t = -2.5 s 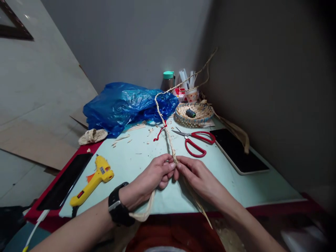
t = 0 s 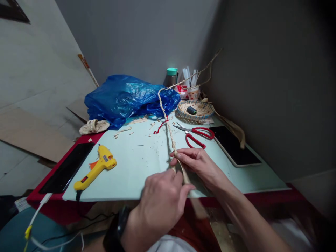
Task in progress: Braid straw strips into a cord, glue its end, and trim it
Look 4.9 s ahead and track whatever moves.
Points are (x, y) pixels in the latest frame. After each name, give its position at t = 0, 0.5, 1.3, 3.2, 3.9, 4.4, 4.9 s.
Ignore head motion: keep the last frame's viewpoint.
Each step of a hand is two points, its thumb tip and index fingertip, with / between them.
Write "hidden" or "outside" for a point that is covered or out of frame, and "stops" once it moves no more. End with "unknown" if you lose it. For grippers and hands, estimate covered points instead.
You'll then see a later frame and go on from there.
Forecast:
braided straw cord: (166, 118) (166, 118) (165, 118) (163, 136) (162, 133) (159, 137) (163, 125)
left hand: (188, 185)/(185, 184) (179, 154)/(178, 156) (175, 158)/(177, 161) (179, 160)/(178, 160) unknown
right hand: (177, 153)/(172, 163) (176, 156)/(176, 169) (175, 180)/(170, 183) (170, 163)/(170, 167) (168, 167)/(172, 158) (162, 189)/(165, 178) (161, 166)/(162, 163)

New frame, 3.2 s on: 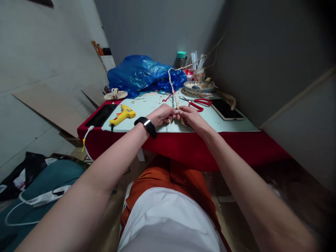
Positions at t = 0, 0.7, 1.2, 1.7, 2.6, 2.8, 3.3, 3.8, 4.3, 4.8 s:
braided straw cord: (173, 90) (171, 89) (170, 88) (173, 83) (177, 75) (178, 76) (174, 77) (169, 75) (173, 78) (176, 78)
right hand: (175, 111)/(175, 116) (174, 116)/(177, 112) (170, 123)/(171, 120) (169, 113)/(169, 115) (179, 105)/(179, 114) (179, 106)/(176, 115) (184, 117)/(179, 119) (179, 108)/(176, 108) (175, 108)/(173, 118) (180, 107)/(173, 114)

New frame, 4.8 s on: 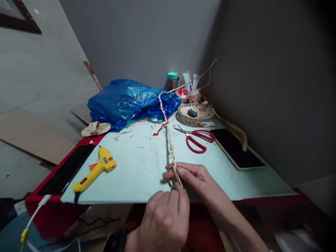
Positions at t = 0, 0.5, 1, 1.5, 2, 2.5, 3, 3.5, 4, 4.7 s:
left hand: (177, 202)/(186, 187) (178, 169)/(178, 171) (173, 174)/(169, 176) (173, 176)/(170, 185) (173, 179)/(174, 181) (165, 179)/(169, 184) (170, 193)/(174, 179) (179, 178)/(177, 178) (174, 178)/(169, 178) (172, 180)/(169, 189)
right hand: (175, 166)/(165, 174) (176, 170)/(163, 169) (180, 183)/(174, 186) (177, 193)/(172, 203) (172, 198)/(170, 193) (169, 174)/(169, 186) (170, 176)/(170, 190) (174, 176)/(172, 189) (174, 187)/(170, 186) (175, 203)/(166, 195)

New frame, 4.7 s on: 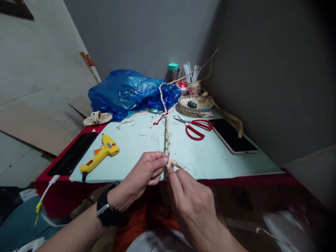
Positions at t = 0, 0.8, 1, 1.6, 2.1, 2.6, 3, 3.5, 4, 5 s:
braided straw cord: (165, 109) (166, 111) (166, 111) (168, 110) (168, 110) (167, 111) (168, 111) (169, 111) (170, 110) (172, 99)
left hand: (173, 159)/(170, 167) (165, 168)/(169, 177) (171, 180)/(175, 173) (175, 159)/(176, 154) (178, 163)/(177, 161) (177, 161)/(177, 170) (180, 164)/(179, 166) (179, 165)/(176, 154) (174, 164)/(172, 147) (201, 131)/(201, 138)
right hand: (176, 177)/(167, 172) (171, 161)/(169, 169) (170, 162)/(167, 171) (177, 160)/(174, 171) (179, 167)/(174, 171) (180, 172)/(175, 162) (181, 178)/(177, 178) (191, 165)/(182, 166) (175, 160)/(170, 164) (202, 134)/(196, 138)

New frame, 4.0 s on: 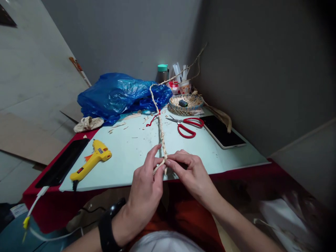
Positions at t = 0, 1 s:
braided straw cord: (158, 111) (159, 100)
left hand: (165, 164)/(163, 147) (188, 130)/(188, 136)
right hand: (166, 160)/(161, 165) (190, 132)/(184, 137)

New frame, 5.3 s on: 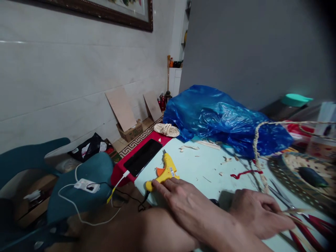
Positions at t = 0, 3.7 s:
braided straw cord: (256, 155) (285, 160)
yellow hot glue gun: (166, 173) outside
left hand: (298, 230)/(284, 223) (278, 115)/(277, 117)
right hand: (168, 196)/(154, 185) outside

